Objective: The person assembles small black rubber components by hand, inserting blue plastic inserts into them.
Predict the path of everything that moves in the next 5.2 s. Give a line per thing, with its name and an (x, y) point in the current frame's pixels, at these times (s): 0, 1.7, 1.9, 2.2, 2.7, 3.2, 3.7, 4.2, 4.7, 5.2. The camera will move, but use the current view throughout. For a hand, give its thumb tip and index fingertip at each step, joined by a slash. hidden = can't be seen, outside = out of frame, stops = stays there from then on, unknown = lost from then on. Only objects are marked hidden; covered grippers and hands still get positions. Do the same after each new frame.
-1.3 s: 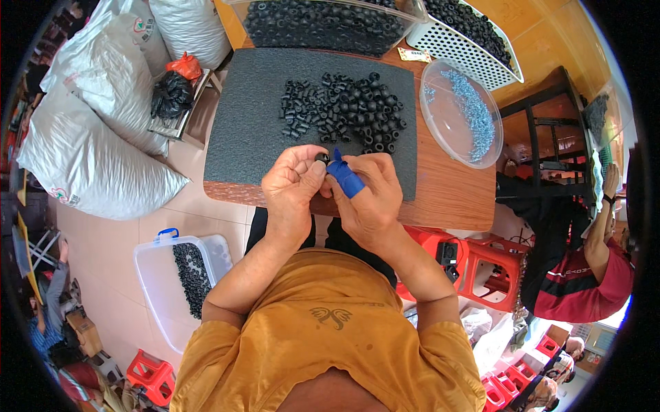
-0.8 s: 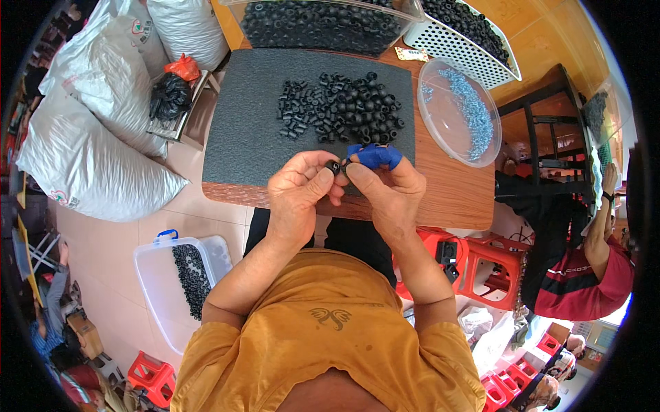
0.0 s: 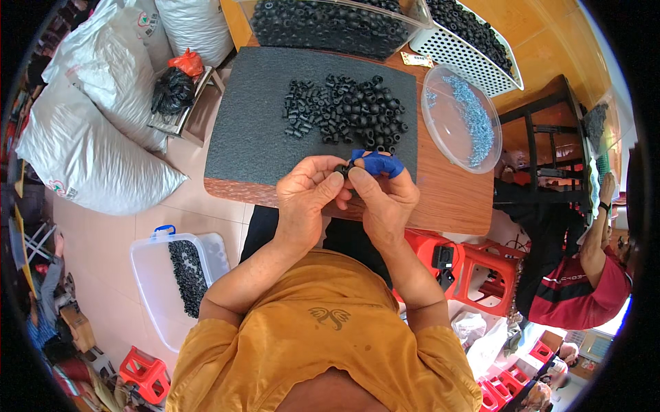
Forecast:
round black rubber component: (340, 171) (353, 177) (354, 177) (353, 178) (354, 180) (354, 179) (350, 177) (351, 178) (354, 180) (357, 176)
small black cylindrical plug: (349, 167) (361, 175) (361, 174) (361, 173) (361, 174) (360, 175) hidden hidden hidden hidden
right hand: (359, 172)/(365, 164) (372, 177)/(375, 167) (372, 176)/(374, 167) (371, 178)/(373, 169) (371, 177)/(374, 172) (368, 177)/(374, 172) (364, 184)/(370, 176) (366, 183)/(373, 177) (362, 191)/(371, 179) (350, 192)/(363, 172)

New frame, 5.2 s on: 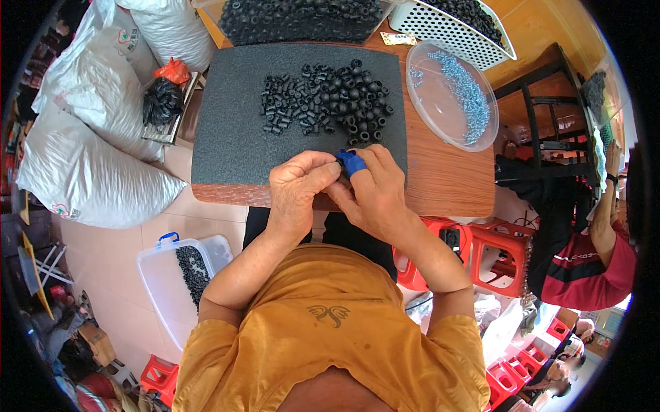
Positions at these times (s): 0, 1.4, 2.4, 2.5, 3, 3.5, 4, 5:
left hand: (335, 166)/(339, 161) (333, 168)/(343, 176) (334, 173)/(336, 173) (334, 173)/(338, 174) (331, 171)/(334, 176) (335, 169)/(338, 171) (327, 165)/(332, 165) (317, 158)/(327, 161)
right hand: (337, 183)/(346, 161) (340, 183)/(358, 181) (338, 188)/(357, 182) (337, 188)/(356, 182) (334, 184)/(354, 179) (337, 183)/(351, 174) (332, 175)/(349, 170) (368, 119)/(393, 128)

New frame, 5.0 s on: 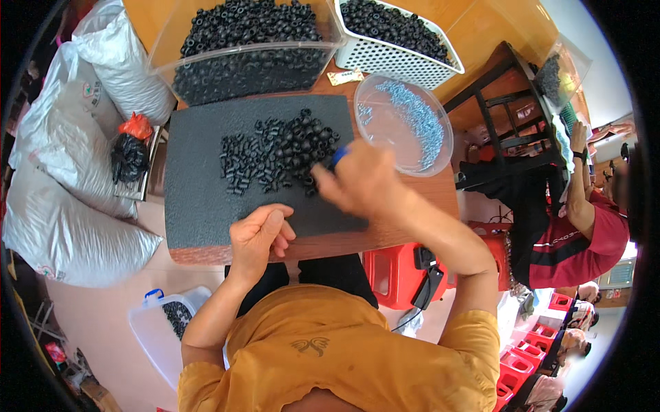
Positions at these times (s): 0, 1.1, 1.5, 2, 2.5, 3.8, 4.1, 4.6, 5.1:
round black rubber component: hidden hidden hidden (293, 196) (299, 211) (289, 203) stops
left hand: (281, 212)/(291, 212) (306, 199)/(307, 187) (303, 177)/(306, 162) (296, 201)/(297, 187) (299, 214)/(300, 203) (277, 192)/(293, 193) (276, 194)/(292, 194) (279, 196)/(294, 195) (283, 199)/(295, 195)
right hand: (324, 170)/(348, 174) (372, 160)/(382, 157) (395, 160)/(404, 161) (378, 140)/(385, 135) (387, 129)/(396, 130) (389, 138)/(394, 132) (391, 140)/(391, 136) (390, 142)/(396, 138) (399, 137)/(405, 134)

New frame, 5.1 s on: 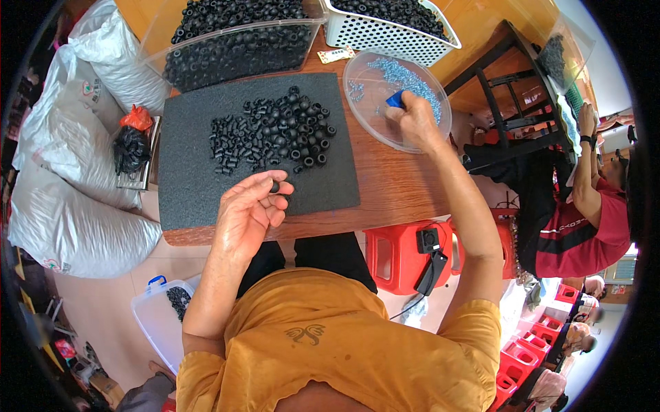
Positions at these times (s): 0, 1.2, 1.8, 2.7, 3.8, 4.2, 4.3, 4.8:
round black rubber component: (274, 186) (286, 194) (280, 181) (282, 189) (290, 199) (273, 194) (267, 193) (263, 191)
tiny blue plastic insert: hidden (299, 186) (294, 188) (285, 191) (277, 192) (274, 192) (268, 191) hidden
left hand: (267, 178)/(280, 174) (285, 198)/(282, 175) (270, 182)/(280, 168) (271, 185)/(283, 178) (287, 199)/(294, 187) (272, 197)/(276, 186) (265, 195)/(268, 184) (259, 193)/(263, 183)
right hand: (392, 114)/(398, 112) (306, 191)/(309, 181) (289, 199)/(294, 190) (293, 195)/(301, 188) (296, 189)/(310, 193) (313, 168)/(321, 162) (315, 162)/(322, 152) (306, 184)/(308, 180)

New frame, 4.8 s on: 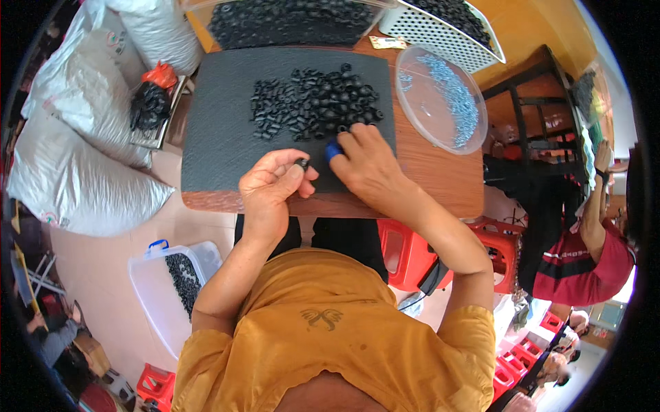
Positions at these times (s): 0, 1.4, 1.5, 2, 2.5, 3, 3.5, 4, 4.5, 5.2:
round black rubber component: (302, 164) (313, 158) (314, 159) (328, 170) (334, 175) (327, 173) (330, 175) (332, 176) stops
left hand: (298, 165)/(302, 156) (315, 162)/(314, 150) (315, 164)/(316, 151) (322, 172)/(328, 161) (325, 177)/(331, 167) (329, 180)/(329, 165) (333, 180)/(333, 165) (334, 181)/(335, 167) (329, 174)/(333, 165) (330, 171)/(334, 164)
right hand: (345, 164)/(349, 161) (327, 176)/(333, 165) (331, 176)/(334, 166) (342, 168)/(343, 155) (347, 174)/(349, 162) (348, 170)/(348, 161) (349, 167)/(350, 161) (347, 169)/(349, 167) (345, 168)/(347, 164) (347, 170)/(348, 161)

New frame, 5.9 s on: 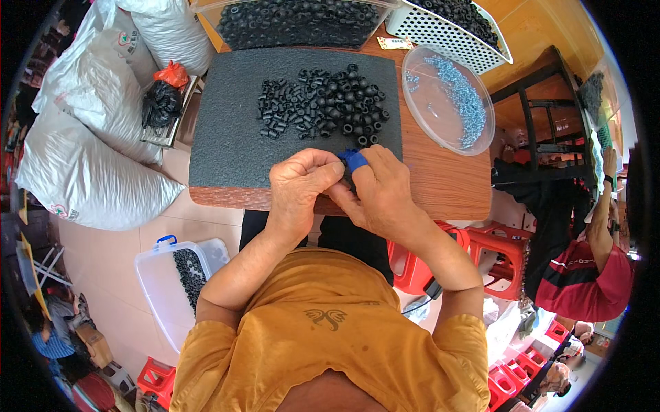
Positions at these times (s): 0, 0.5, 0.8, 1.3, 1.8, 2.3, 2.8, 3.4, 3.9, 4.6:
left hand: (338, 165)/(341, 166) (334, 170)/(342, 176) (334, 174)/(344, 181) (335, 171)/(346, 177) (298, 153)/(304, 148) (305, 147)/(301, 134) (332, 130)/(335, 117) (334, 136)/(331, 117) (332, 158)/(329, 139) (337, 169)/(325, 135)
right hand: (337, 184)/(354, 175) (347, 180)/(367, 183) (345, 185)/(365, 187) (346, 178)/(367, 181) (459, 10)/(480, 27) (427, 79)/(442, 84) (449, 105)/(460, 112) (426, 100)/(439, 101) (389, 116)/(393, 106) (344, 162)/(348, 148)

